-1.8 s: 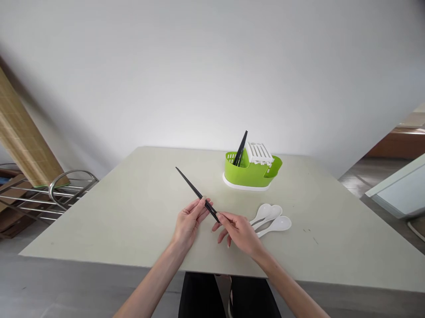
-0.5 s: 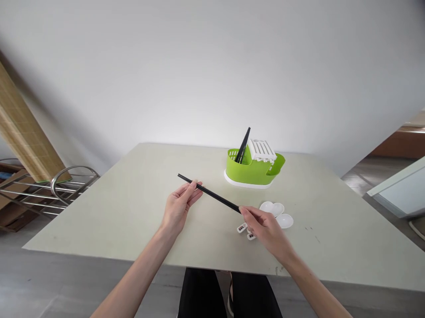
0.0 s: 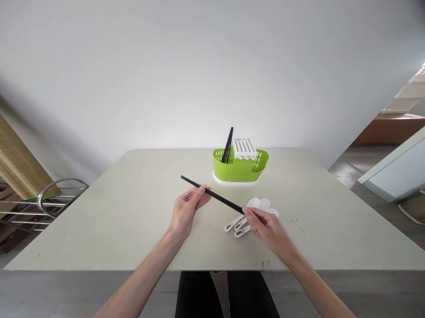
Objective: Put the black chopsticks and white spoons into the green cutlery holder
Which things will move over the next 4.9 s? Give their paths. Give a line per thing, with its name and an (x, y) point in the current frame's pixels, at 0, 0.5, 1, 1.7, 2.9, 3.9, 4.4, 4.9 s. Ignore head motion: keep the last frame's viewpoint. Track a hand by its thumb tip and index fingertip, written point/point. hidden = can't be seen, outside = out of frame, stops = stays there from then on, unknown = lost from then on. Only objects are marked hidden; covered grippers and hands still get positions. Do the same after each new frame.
black chopsticks: (213, 195) (206, 128) (222, 142) hidden hidden hidden hidden hidden
white spoon: (254, 225) (254, 225) (254, 225) (254, 225) (236, 140) (226, 152) (222, 157) (222, 157)
left hand: (206, 186)/(208, 189) (210, 121)/(203, 125) (231, 141)/(223, 143) (195, 185)/(193, 190) (191, 208)/(190, 213) (188, 209)/(188, 214) (180, 212)/(180, 215) (164, 216)/(164, 220)
right hand: (245, 212)/(239, 218) (295, 207)/(287, 202) (292, 208)/(285, 207) (280, 212)/(278, 214) (257, 126)/(257, 131) (211, 153)/(214, 152) (250, 161)/(254, 168) (256, 184)/(262, 186)

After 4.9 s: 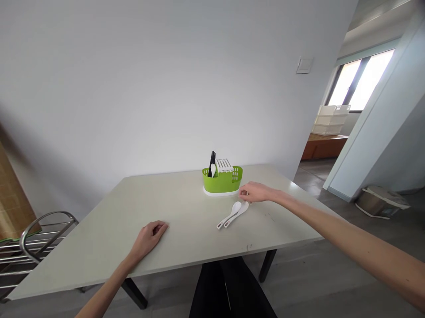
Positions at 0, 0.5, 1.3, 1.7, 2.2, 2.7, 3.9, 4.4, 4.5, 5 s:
right hand: (236, 191)/(242, 192) (214, 167)/(215, 167) (212, 168)/(213, 167) (211, 165)/(211, 166) (204, 173)/(208, 175) (214, 167)/(215, 170) (209, 177)/(205, 175) (207, 173)/(206, 172) (206, 173)/(206, 173) (206, 167)/(206, 169)

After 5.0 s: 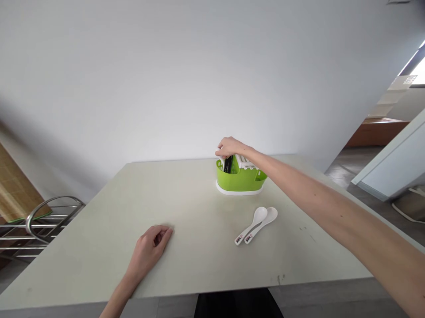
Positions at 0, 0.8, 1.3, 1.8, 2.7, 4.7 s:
white spoon: (262, 225) (262, 225) (262, 225) (260, 222) (267, 225) (218, 162)
right hand: (220, 155)/(221, 158) (218, 159)/(219, 159) (231, 156)/(226, 153) (269, 208)/(269, 205) (271, 214)/(277, 218) (221, 168)/(222, 168)

